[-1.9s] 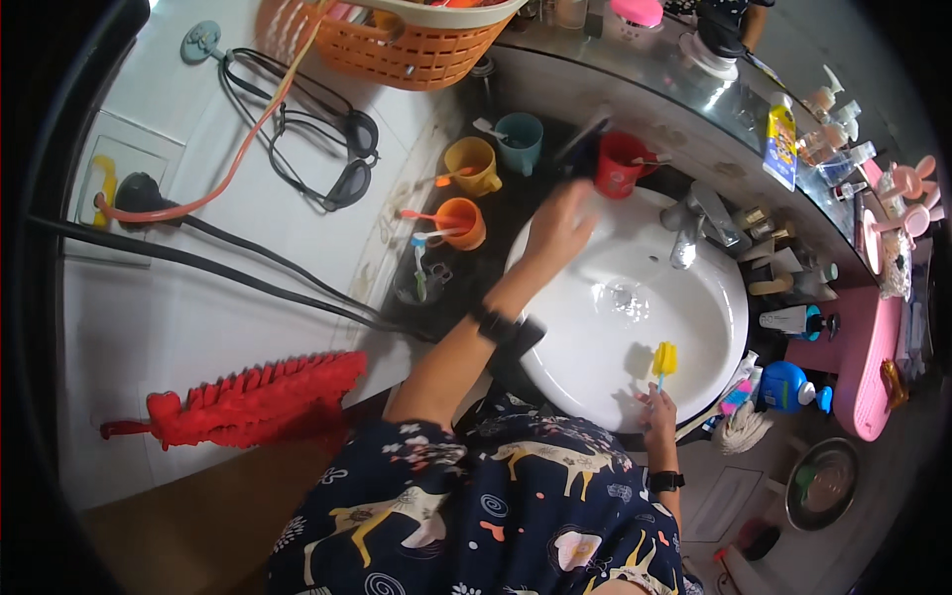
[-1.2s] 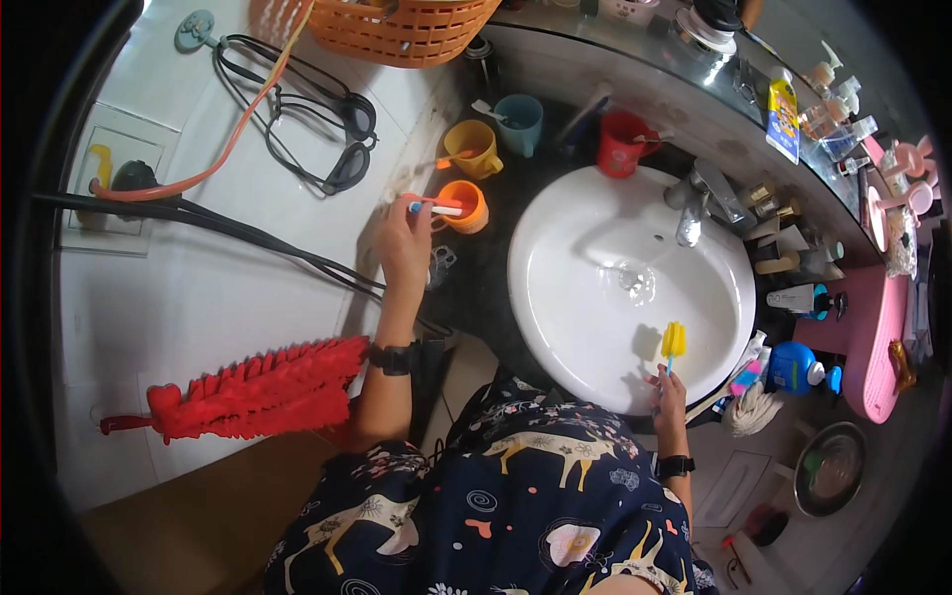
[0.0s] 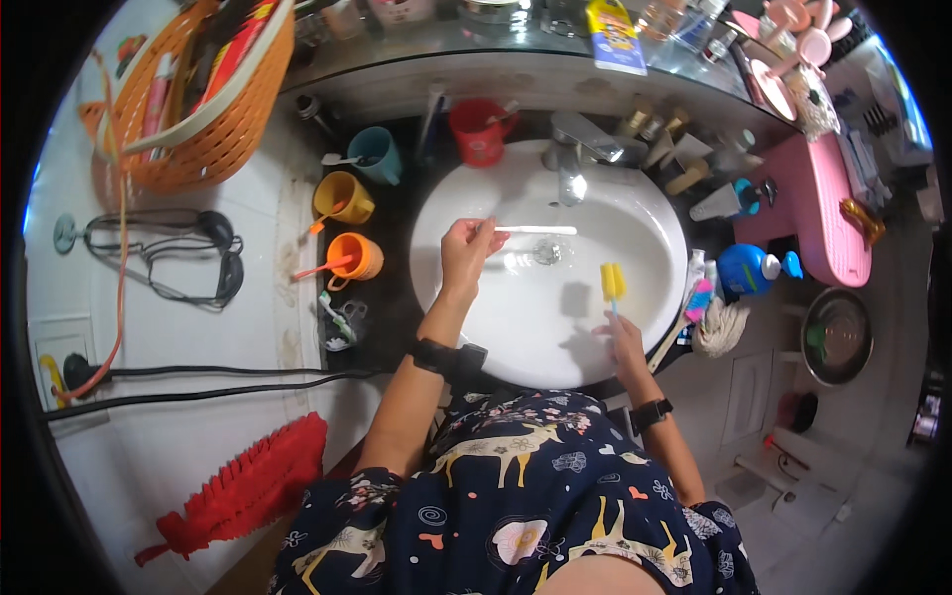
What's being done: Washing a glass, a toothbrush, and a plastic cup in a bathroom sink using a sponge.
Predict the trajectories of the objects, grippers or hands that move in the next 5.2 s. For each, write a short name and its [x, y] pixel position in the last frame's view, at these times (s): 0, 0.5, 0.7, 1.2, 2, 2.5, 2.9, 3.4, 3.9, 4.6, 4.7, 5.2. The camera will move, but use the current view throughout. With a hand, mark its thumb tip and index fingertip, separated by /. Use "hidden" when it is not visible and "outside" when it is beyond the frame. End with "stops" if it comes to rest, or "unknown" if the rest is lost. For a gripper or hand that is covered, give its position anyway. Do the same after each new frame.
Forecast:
yellow sponge brush with blue handle: [613, 289] [558, 234] [572, 234] [566, 228] [558, 243] [580, 233] [581, 235] [606, 267] [592, 286] [584, 300] [587, 302] [592, 299]
white toothbrush: [531, 229] [562, 230] [542, 244] [567, 251] [542, 249] [549, 246] [548, 243] [501, 250] [398, 141] stops
red plastic cup with handle: [479, 131] [479, 131] [479, 131] [479, 131] [479, 131] [479, 131] [479, 131] [479, 131] [479, 131] [485, 141] [494, 164] [535, 253]
cream and green toothbrush: [501, 113] [501, 113] [501, 113] [501, 113] [501, 113] [501, 113] [501, 113] [501, 113] [501, 113] [522, 127] [525, 149] [480, 239]
left hand: [493, 221]/[491, 224] [520, 243]/[517, 243] [514, 252]/[511, 253] [540, 262]/[547, 252] [536, 254]/[541, 252] [533, 261]/[538, 254] [535, 251]/[539, 249] [480, 258]/[476, 257] [377, 148]/[373, 146] [485, 161]/[477, 153] [490, 187]/[478, 177] [512, 245]/[519, 249]
right hand: [611, 318]/[603, 315] [583, 274]/[580, 258] [586, 272]/[584, 260] [584, 266]/[580, 255] [588, 277]/[584, 264] [597, 266]/[596, 254] [599, 270]/[597, 260] [622, 303]/[620, 296] [609, 325]/[606, 313] [602, 336]/[599, 326] stops

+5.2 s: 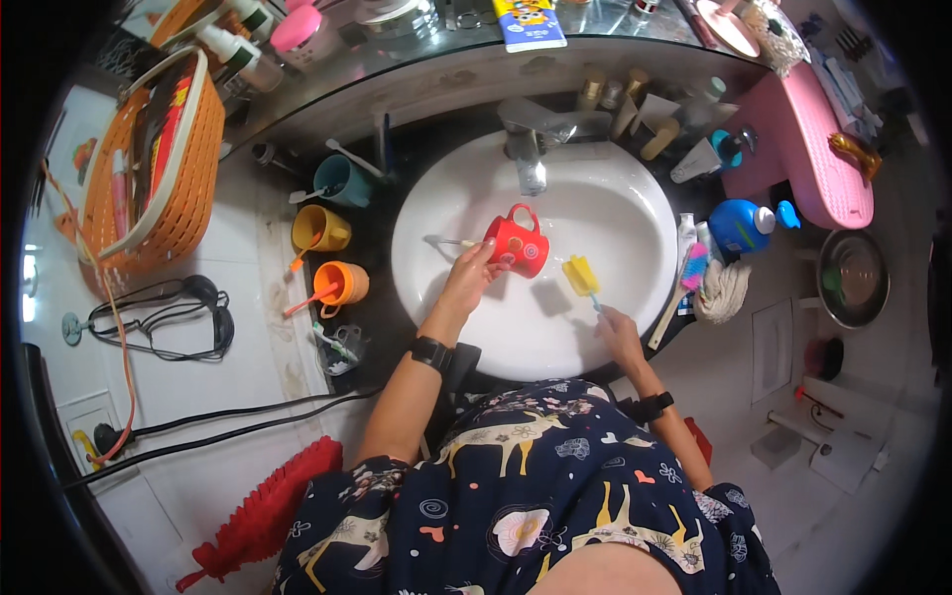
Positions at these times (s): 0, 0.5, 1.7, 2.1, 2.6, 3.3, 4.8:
yellow sponge brush with blue handle: [585, 281] [584, 282] [591, 281] [586, 281] [616, 273] [613, 236] [566, 208]
red plastic cup with handle: [516, 245] [519, 258] [519, 258] [519, 258] [527, 256] [531, 227] [536, 231]
cream and green toothbrush: [458, 242] [453, 257] [329, 289] [329, 308] [312, 322] stops
left hand: [492, 242]/[501, 244] [476, 261]/[479, 253] [314, 322]/[310, 321] [329, 309]/[317, 304] [520, 248]/[519, 244] [496, 215]/[517, 212] [538, 230]/[545, 232]
right hand: [602, 316]/[596, 308] [603, 316]/[596, 308] [607, 312]/[601, 305] [604, 312]/[598, 306] [631, 309]/[620, 304] [623, 272]/[618, 253] [585, 242]/[577, 226]

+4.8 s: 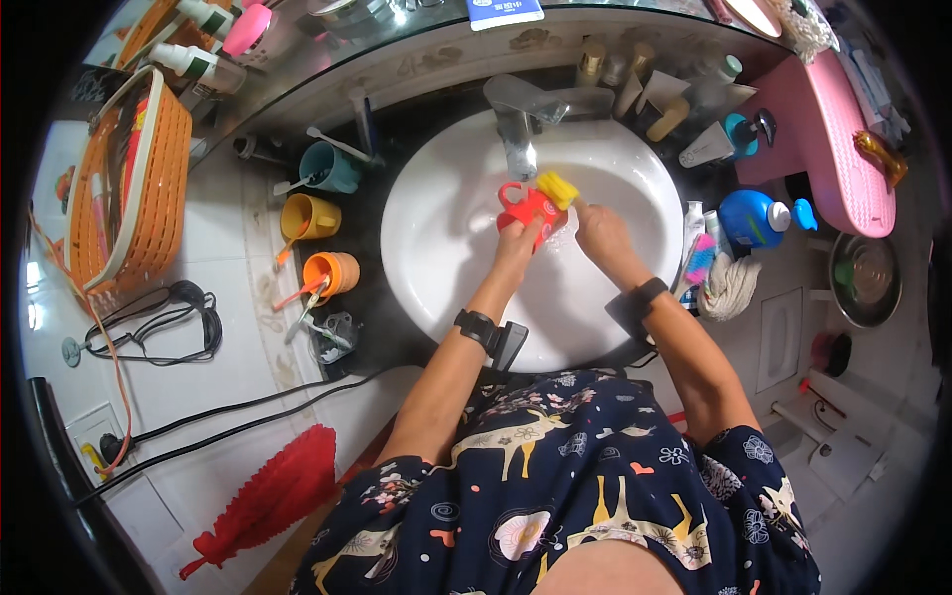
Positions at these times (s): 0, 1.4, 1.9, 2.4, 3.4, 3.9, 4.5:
yellow sponge brush with blue handle: [561, 192] [531, 218] [563, 235] [550, 232] [541, 215] [542, 283] [562, 248]
red plastic cup with handle: [530, 216] [507, 228] [523, 237] [525, 246] [509, 226] [499, 211] [516, 235]
left hand: [532, 214]/[540, 216] [525, 248]/[515, 246] [532, 251]/[528, 237] [534, 259]/[529, 244] [526, 240]/[517, 228] [512, 223]/[501, 213] [521, 253]/[515, 230]
right hand: [581, 228]/[574, 211] [572, 258]/[559, 234] [594, 269]/[581, 242] [586, 263]/[575, 241] [554, 244]/[562, 245] [568, 298]/[569, 298] [578, 274]/[575, 275]

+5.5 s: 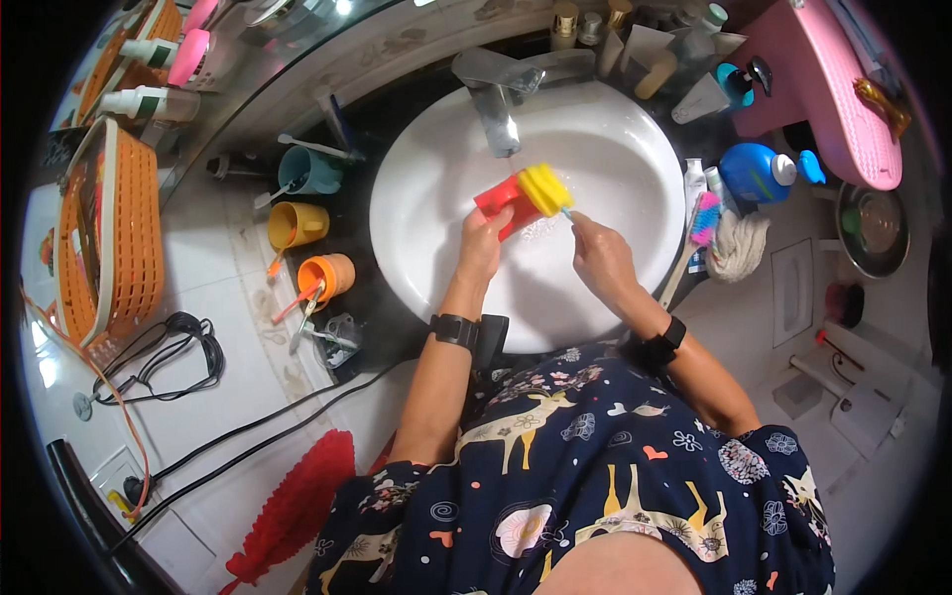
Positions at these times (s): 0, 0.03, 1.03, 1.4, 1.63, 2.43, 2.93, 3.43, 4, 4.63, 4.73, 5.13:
yellow sponge brush with blue handle: [550, 195] [550, 196] [541, 172] [533, 176] [528, 172] [538, 181] [541, 196] [541, 174] [574, 158] [551, 162] [560, 154] [534, 183]
red plastic cup with handle: [509, 204] [509, 205] [493, 182] [491, 178] [501, 174] [505, 192] [498, 200] [509, 195] [526, 187] [527, 202] [526, 185] [539, 174]
left hand: [514, 208]/[514, 193] [514, 206]/[514, 192] [521, 182]/[516, 169] [528, 185]/[515, 173] [534, 179]/[527, 162] [515, 190]/[515, 174] [503, 201]/[500, 183] [512, 201]/[508, 180] [528, 207]/[527, 193] [531, 207]/[531, 192] [535, 203]/[530, 184] [500, 166]/[524, 159]
right hand: [580, 237]/[573, 223] [579, 238]/[573, 224] [568, 220]/[564, 198] [567, 218]/[555, 193] [566, 203]/[558, 191] [569, 212]/[564, 210] [576, 232]/[566, 225] [571, 210]/[567, 204] [600, 194]/[589, 182] [581, 194]/[570, 187] [588, 193]/[581, 184] [582, 217]/[566, 187]

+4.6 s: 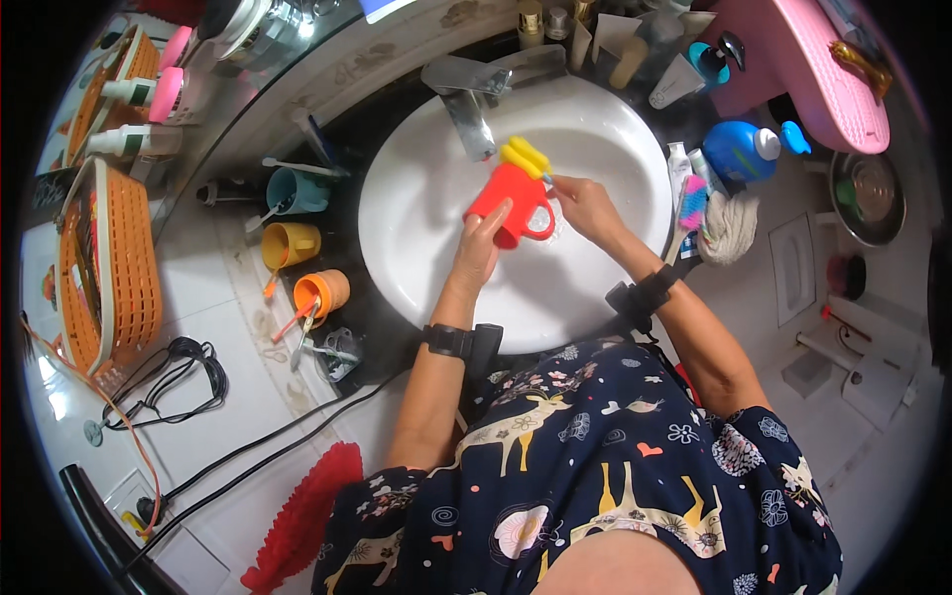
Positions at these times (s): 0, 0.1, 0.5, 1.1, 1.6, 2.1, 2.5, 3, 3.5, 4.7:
yellow sponge brush with blue handle: [530, 162] [537, 153] [513, 184] [514, 154] [494, 200] [527, 154] [536, 148] [496, 188] [533, 154] [505, 188]
red plastic cup with handle: [509, 204] [506, 187] [519, 176] [514, 173] [495, 175] [502, 181] [507, 183] [510, 179] [510, 191] [483, 204]
left hand: [513, 209]/[513, 194] [516, 204]/[511, 186] [479, 171]/[503, 161] [455, 159]/[506, 145] [454, 177]/[477, 161] [465, 174]/[486, 157] [516, 191]/[517, 175] [517, 209]/[513, 203] [519, 222]/[515, 217] [454, 190]/[473, 181]
right hand: [562, 191]/[552, 185] [569, 189]/[561, 181] [564, 214]/[545, 186] [550, 194]/[535, 167] [540, 230]/[522, 203] [570, 191]/[553, 162] [568, 184]/[559, 170] [542, 214]/[532, 198] [566, 183]/[560, 170] [541, 231]/[530, 211]

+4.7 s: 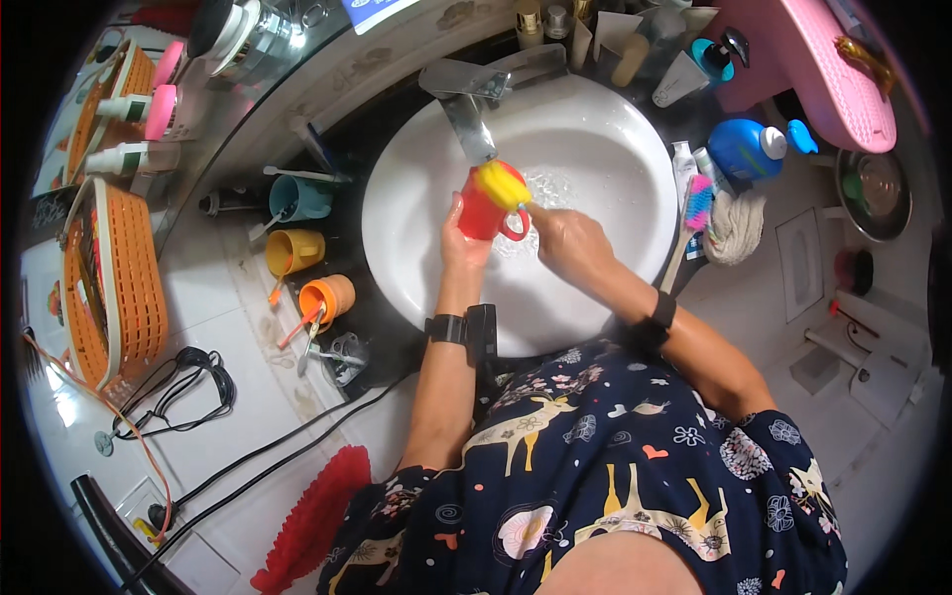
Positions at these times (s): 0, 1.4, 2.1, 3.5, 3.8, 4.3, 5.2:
yellow sponge brush with blue handle: [507, 190] [504, 205] [518, 177] [519, 201] [574, 187] [567, 215] [539, 155]
red plastic cup with handle: [486, 205] [482, 208] [502, 208] [484, 201] [492, 221] [487, 235] [501, 174]
left hand: [457, 193]/[476, 182] [449, 198]/[470, 189] [468, 195]/[487, 185] [453, 194]/[464, 185] [452, 204]/[475, 199] [461, 211]/[489, 207] [467, 167]/[487, 156]
right hand: [545, 234]/[534, 213] [556, 230]/[534, 208] [558, 213]/[545, 192] [568, 249]/[550, 229] [599, 219]/[593, 210] [595, 240]/[592, 235] [533, 190]/[535, 182]

